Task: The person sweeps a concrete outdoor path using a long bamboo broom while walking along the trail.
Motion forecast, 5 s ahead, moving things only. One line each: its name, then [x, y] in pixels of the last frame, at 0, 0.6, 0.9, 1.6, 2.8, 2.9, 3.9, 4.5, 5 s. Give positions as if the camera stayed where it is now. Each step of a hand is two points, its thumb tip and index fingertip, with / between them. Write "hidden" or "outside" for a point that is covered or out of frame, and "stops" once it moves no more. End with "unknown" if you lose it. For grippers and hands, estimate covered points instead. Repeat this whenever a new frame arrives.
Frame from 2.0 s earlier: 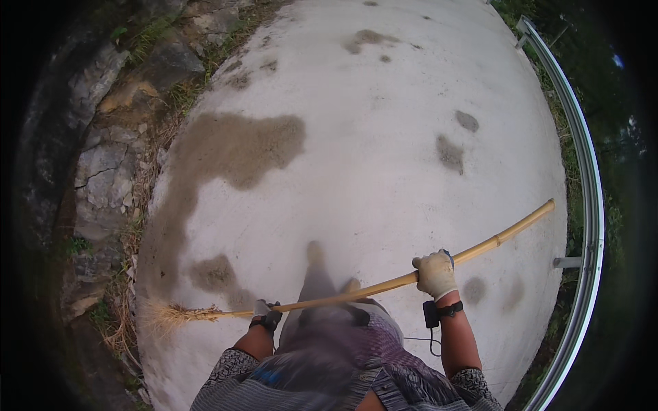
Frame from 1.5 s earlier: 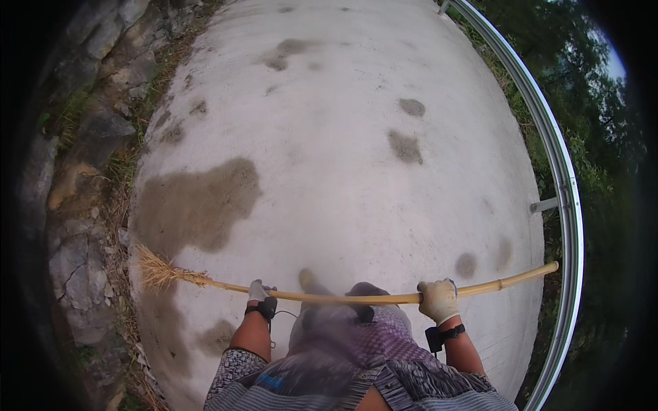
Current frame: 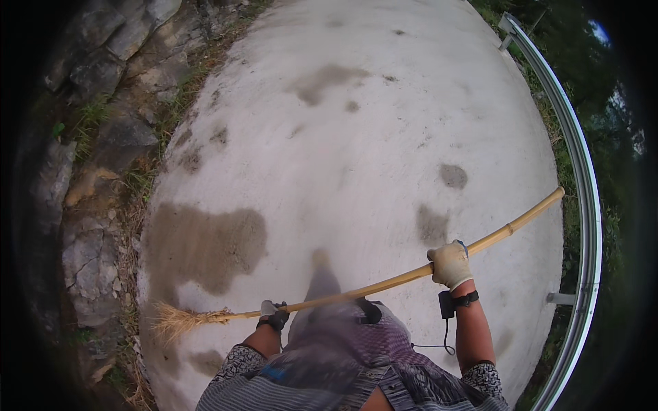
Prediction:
long bamboo broom: [355, 294] [336, 218] [353, 201] [368, 165] [346, 112] [346, 114] [351, 123] [360, 97] [386, 83]
left hand: [278, 299]/[276, 299] [279, 181]/[280, 184] [293, 175]/[296, 177] [292, 205]/[296, 209] [293, 107]/[296, 110] [288, 118]/[292, 120] [287, 124]/[286, 128] [305, 89]/[306, 91] [315, 106]/[318, 105]
right hand: [437, 264]/[436, 260] [437, 263]/[436, 261] [455, 232]/[454, 230] [432, 116]/[431, 116] [437, 111]/[435, 110] [435, 109]/[433, 107] [430, 115]/[428, 114] [438, 111]/[436, 111] [445, 65]/[442, 64]

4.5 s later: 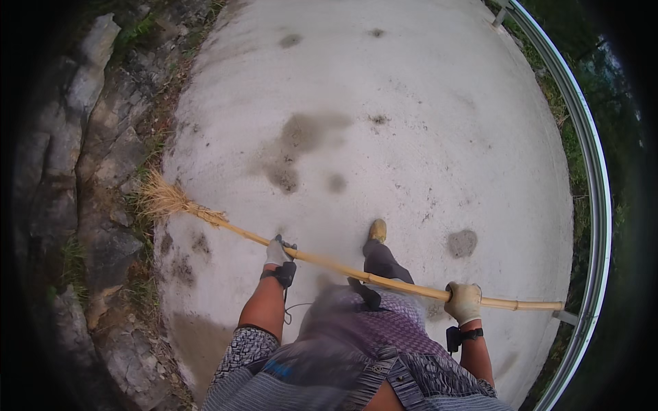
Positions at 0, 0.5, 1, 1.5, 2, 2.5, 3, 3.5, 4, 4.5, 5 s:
long bamboo broom: [352, 272] [386, 235] [377, 173] [348, 136] [364, 89] [366, 50] [316, 18] [335, 17] [336, 13] [328, 4] outside
left hand: [276, 235]/[279, 241] [296, 257]/[299, 259] [304, 202]/[304, 206] [279, 129]/[282, 132] [295, 109]/[300, 110] [330, 89]/[329, 93] [294, 21]/[296, 22] [286, 32]/[287, 31] [292, 63]/[297, 64] [291, 46]/[290, 47] [274, 10]/[275, 9]
right hand: [452, 295]/[450, 292] [477, 194]/[472, 190] [460, 130]/[456, 127] [444, 138]/[442, 136] [444, 66]/[442, 66] outside/[415, 0] outside [404, 3]/[401, 3] outside outside outside

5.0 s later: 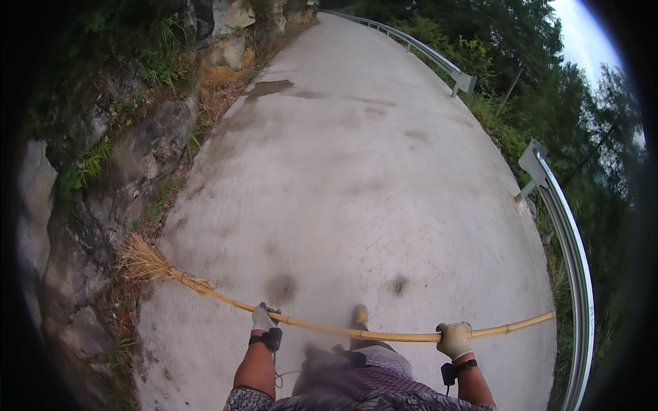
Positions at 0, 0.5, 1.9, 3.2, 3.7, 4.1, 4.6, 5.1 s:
long bamboo broom: [347, 332] [344, 344] [364, 329] [371, 232] [363, 199] [379, 196] [372, 170] [360, 150]
left hand: [262, 304]/[263, 309] [255, 340]/[259, 344] [286, 290]/[288, 296] [298, 241]/[301, 243] [309, 189]/[312, 191] [305, 206]/[309, 208] [308, 211]/[311, 211] [306, 157]/[307, 159]
right hand: [442, 336]/[440, 333] [430, 323]/[428, 320] [453, 346]/[451, 341] [438, 203]/[444, 202] [448, 204]/[453, 210] [441, 183]/[442, 179] [415, 134]/[415, 132] [420, 140]/[422, 140]

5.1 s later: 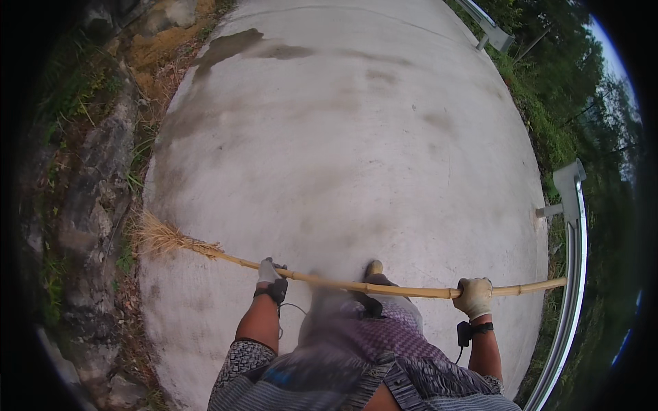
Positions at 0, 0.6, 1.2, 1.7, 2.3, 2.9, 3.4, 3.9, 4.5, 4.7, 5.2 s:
long bamboo broom: [355, 287] [375, 240] [392, 191] [370, 156] [358, 136] [367, 151] [379, 145] [376, 132] [401, 117] [407, 108] [389, 78]
left hand: [269, 256]/[272, 262] [284, 223]/[287, 227] [317, 245]/[312, 243] [303, 155]/[306, 161] [305, 128]/[311, 132] [303, 226]/[304, 229] [291, 202]/[296, 206] [299, 120]/[301, 123] [320, 124]/[324, 126] [330, 137]/[330, 138] [335, 121]/[331, 119]
right hand: [460, 293]/[463, 291] [468, 242]/[471, 242] [457, 141]/[456, 137] [468, 144]/[471, 143] [467, 143]/[471, 143] [409, 87]/[407, 86] [430, 97]/[429, 95] [458, 142]/[460, 142] [467, 111]/[467, 110] [459, 86]/[458, 84] [431, 48]/[430, 47]

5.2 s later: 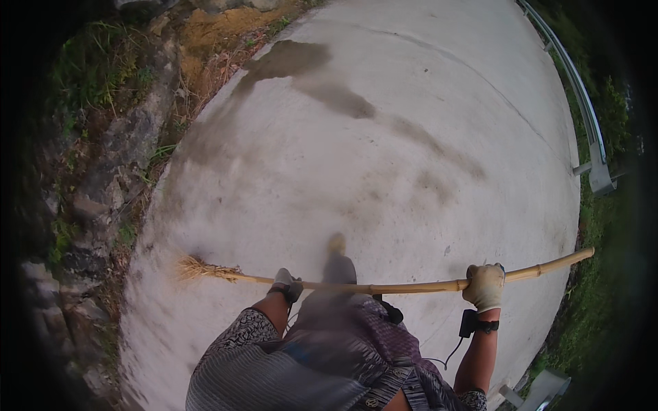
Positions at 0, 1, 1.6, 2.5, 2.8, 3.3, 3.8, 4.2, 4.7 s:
long bamboo broom: [378, 289] [371, 212] [425, 212] [373, 226] [387, 248] [394, 252] [405, 217] [446, 229] [476, 190]
left hand: [296, 286]/[293, 282] [323, 181]/[328, 187] [380, 201]/[385, 205] [313, 184]/[316, 187] [299, 229]/[303, 233] [307, 217]/[310, 223] [338, 154]/[338, 159] [354, 193]/[355, 197] [387, 184]/[388, 188]
right hand: [471, 284]/[472, 281] [489, 259]/[491, 259] [550, 206]/[548, 202] [482, 278]/[482, 276] [492, 251]/[490, 247] [494, 267]/[493, 263] [482, 282]/[482, 278] [523, 248]/[521, 245] [543, 185]/[543, 183]

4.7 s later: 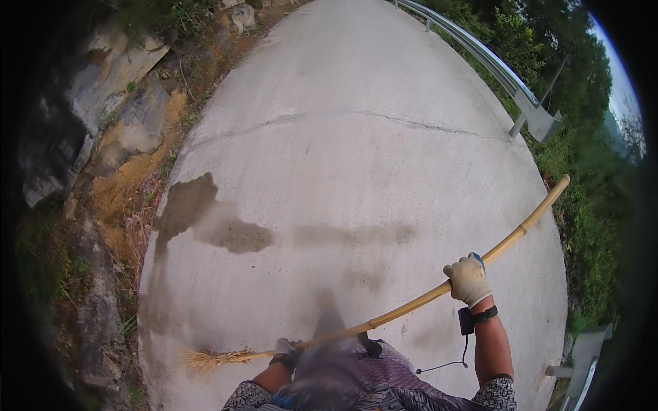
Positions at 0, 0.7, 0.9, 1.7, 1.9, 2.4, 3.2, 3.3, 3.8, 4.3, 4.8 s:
long bamboo broom: [372, 324] [347, 267] [365, 257] [420, 192] [421, 184] [391, 158] [428, 135] [428, 131] [410, 121] [408, 115] [425, 120]
left hand: [291, 338]/[293, 341] [268, 241]/[269, 244] [282, 240]/[284, 244] [349, 256]/[344, 254] [353, 225]/[349, 226] [319, 163]/[321, 165] [386, 193]/[388, 195] [386, 191]/[389, 192] [354, 150]/[358, 151] [371, 115]/[372, 117] [417, 119]/[418, 120]
right hand: [457, 282]/[456, 280] [437, 278]/[437, 276] [452, 260]/[451, 257] [463, 143]/[462, 142] [472, 146]/[470, 144] [460, 147]/[460, 146] [450, 90]/[448, 89] [447, 86]/[444, 85] [452, 91]/[450, 90] [477, 115]/[478, 115] [498, 145]/[502, 148]

